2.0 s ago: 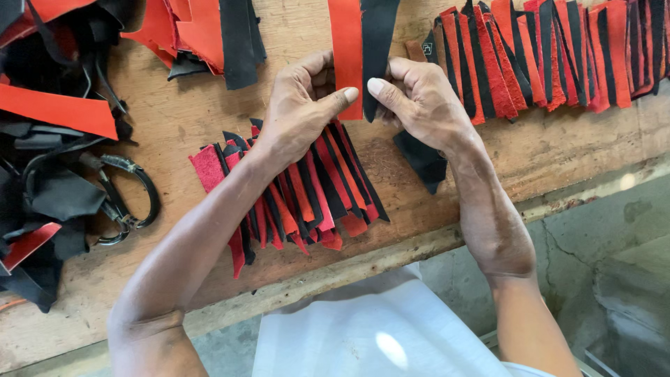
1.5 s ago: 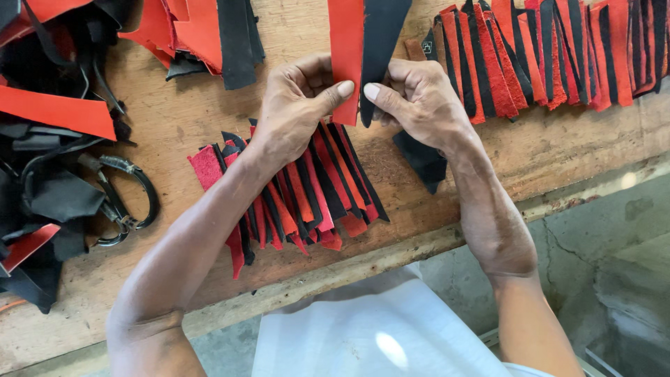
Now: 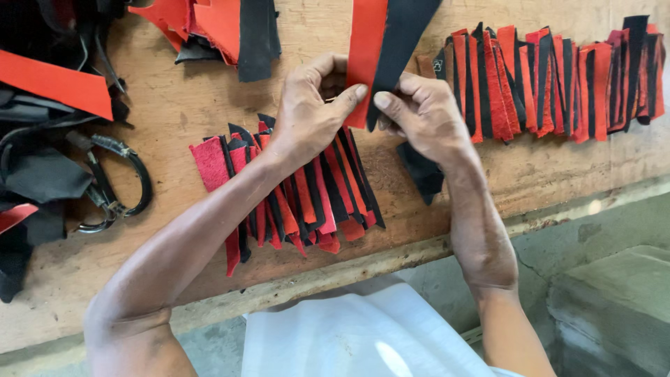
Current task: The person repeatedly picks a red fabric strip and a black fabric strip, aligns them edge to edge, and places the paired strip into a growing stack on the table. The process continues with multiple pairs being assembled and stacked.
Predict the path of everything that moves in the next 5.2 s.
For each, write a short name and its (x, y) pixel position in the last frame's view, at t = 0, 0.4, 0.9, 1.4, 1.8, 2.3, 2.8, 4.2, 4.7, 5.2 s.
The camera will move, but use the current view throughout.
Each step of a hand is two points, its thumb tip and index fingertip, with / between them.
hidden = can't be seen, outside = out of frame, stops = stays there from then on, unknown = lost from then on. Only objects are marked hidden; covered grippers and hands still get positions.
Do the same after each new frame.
orange-red fabric strip: (365, 54) (363, 63) (366, 64) (365, 65) (365, 62) (364, 64) (362, 60) (368, 62) (371, 57) (374, 37)
tapered black fabric strip: (398, 50) (392, 60) (395, 62) (393, 62) (391, 61) (391, 63) (389, 59) (393, 61) (397, 56) (400, 39)
left hand: (363, 88)/(366, 68) (367, 94)/(370, 63) (367, 98)/(373, 65) (369, 99)/(374, 67) (373, 98)/(380, 66) (371, 102)/(379, 70) (368, 97)/(374, 71) (371, 105)/(377, 61) (367, 98)/(376, 66) (369, 93)/(374, 70)
right hand: (374, 99)/(367, 90) (383, 104)/(382, 109) (386, 106)/(378, 108) (386, 105)/(386, 108) (385, 99)/(393, 110) (383, 110)/(390, 122) (380, 104)/(386, 116) (381, 106)/(395, 113) (375, 103)/(387, 107) (379, 96)/(385, 106)

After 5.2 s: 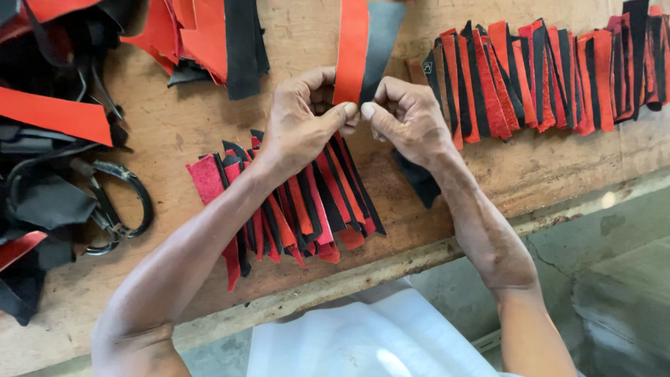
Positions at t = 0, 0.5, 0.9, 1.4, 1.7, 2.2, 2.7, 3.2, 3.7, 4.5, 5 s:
orange-red fabric strip: (353, 50) (357, 50) (369, 28) (366, 38) (368, 39) (361, 35) (355, 58) (350, 103) (346, 101) (366, 141) (369, 152)
tapered black fabric strip: (380, 49) (384, 52) (398, 31) (399, 44) (400, 44) (393, 38) (386, 63) (376, 107) (378, 99) (384, 129) (387, 128)
small black leather scrap: (419, 180) (419, 180) (419, 180) (419, 180) (419, 180) (419, 180) (419, 180) (419, 180) (419, 180) (419, 180) (391, 158)
left hand: (353, 103)/(357, 81) (364, 100)/(369, 85) (364, 101)/(373, 90) (367, 95)/(373, 89) (366, 100)/(372, 94) (360, 85)/(365, 75) (360, 85)/(364, 68) (365, 86)/(367, 83) (353, 69)/(348, 39) (360, 113)/(367, 85) (355, 120)/(355, 103)
right hand: (365, 105)/(373, 114) (378, 99)/(381, 110) (370, 104)/(370, 105) (383, 96)/(379, 103) (377, 98)/(374, 100) (376, 93)/(370, 101) (373, 106)/(366, 104) (376, 96)/(370, 85) (379, 102)/(374, 75) (415, 182)/(440, 146) (381, 150)/(397, 148)

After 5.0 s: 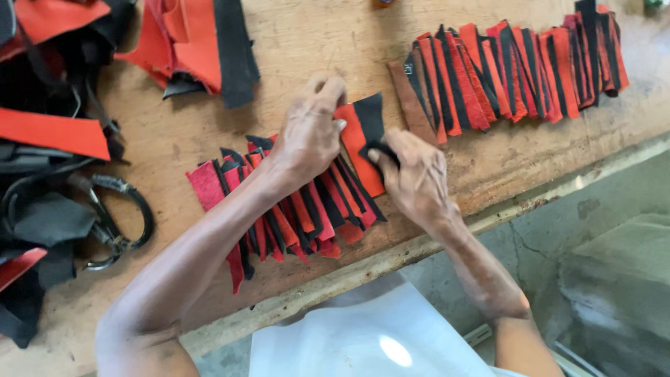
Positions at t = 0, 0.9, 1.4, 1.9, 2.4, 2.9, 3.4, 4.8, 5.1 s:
orange-red fabric strip: (358, 150) (353, 145) (355, 144) (363, 124) (289, 116) (284, 81) (197, 17) stops
tapered black fabric strip: (372, 126) (365, 121) (370, 130) (390, 114) (293, 90) (303, 56) (224, 19) stops
small black leather scrap: (379, 153) (366, 140) (378, 173) (413, 180) stops
left hand: (341, 119)/(339, 103) (334, 119)/(331, 104) (335, 117)/(330, 105) (353, 83)/(355, 81) (197, 100)/(181, 79) (225, 113)/(221, 106) (218, 112)/(214, 107) (331, 173)/(326, 131) (335, 170)/(309, 155)
right hand: (368, 145)/(383, 142) (351, 125)/(366, 128) (380, 177)/(391, 179) (399, 164)/(430, 144) (284, 102)/(315, 40) (294, 45)/(301, 24) (262, 25)/outside (341, 127)/(347, 100) (345, 119)/(348, 97)

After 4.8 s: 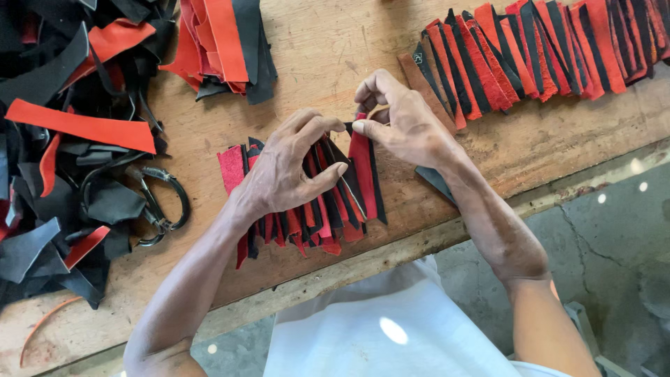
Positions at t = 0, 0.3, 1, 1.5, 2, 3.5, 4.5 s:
crimson fabric strip: (362, 162) (366, 158) (366, 155) (342, 115) (340, 93) (326, 117) (328, 128)
curved pointed black fabric strip: (377, 178) (381, 174) (381, 169) (353, 128) (357, 83) (350, 110) (359, 118)
left hand: (340, 170)/(337, 130) (345, 167)/(323, 153) (356, 190)/(340, 160) (340, 121)/(357, 96) (321, 117)/(338, 93) (329, 78)/(335, 67) (333, 84)/(342, 89)
right hand: (355, 126)/(361, 100) (358, 118)/(361, 97) (363, 110)/(367, 91) (335, 186)/(324, 182) (348, 161)/(329, 150) (350, 71)/(358, 52) (357, 80)/(356, 72)

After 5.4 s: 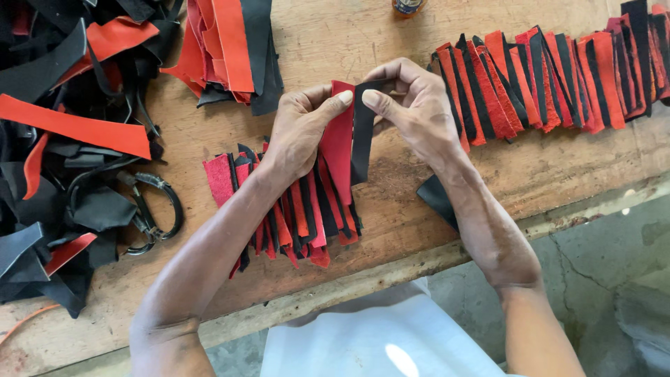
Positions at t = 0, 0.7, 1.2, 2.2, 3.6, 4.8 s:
crimson fabric strip: (337, 140) (345, 140) (347, 130) (346, 130) (344, 111) (349, 101)
curved pointed black fabric strip: (362, 132) (367, 134) (369, 126) (368, 127) (368, 108) (373, 98)
left hand: (347, 97)/(356, 95) (350, 108)/(354, 93) (352, 112)/(354, 84) (349, 115)/(349, 84) (354, 117)/(345, 79) (355, 122)/(352, 97)
right hand: (369, 95)/(371, 84) (364, 110)/(362, 111) (369, 103)/(364, 101) (365, 117)/(359, 116) (362, 119)/(356, 117) (368, 122)/(378, 138)

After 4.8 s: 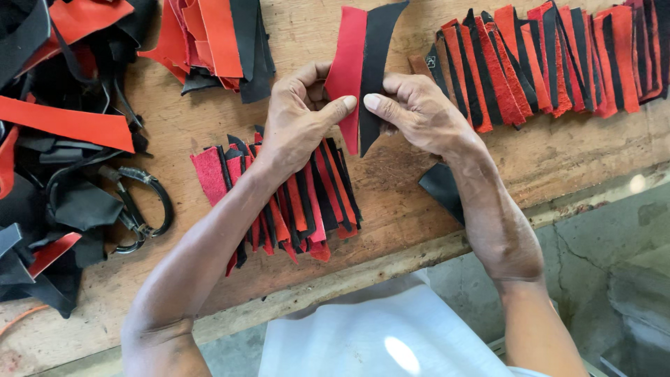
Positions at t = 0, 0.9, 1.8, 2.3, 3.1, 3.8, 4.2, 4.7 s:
crimson fabric strip: (347, 75) (340, 72) (341, 69) (343, 62) (344, 61) (343, 61) (339, 58) (343, 38)
curved pointed black fabric strip: (374, 71) (365, 68) (365, 70) (368, 62) (368, 60) (367, 60) (365, 57) (369, 38)
left hand: (354, 99)/(350, 70) (349, 100)/(348, 64) (348, 99)/(346, 61) (348, 104)/(344, 62) (348, 108)/(346, 56) (346, 112)/(341, 57) (347, 110)/(349, 77) (350, 98)/(355, 79)
right hand: (367, 99)/(378, 116) (364, 106)/(357, 109) (361, 112)/(359, 113) (362, 111)/(354, 113) (357, 124)/(349, 115) (358, 121)/(353, 113) (357, 116)/(354, 119) (357, 102)/(354, 110)

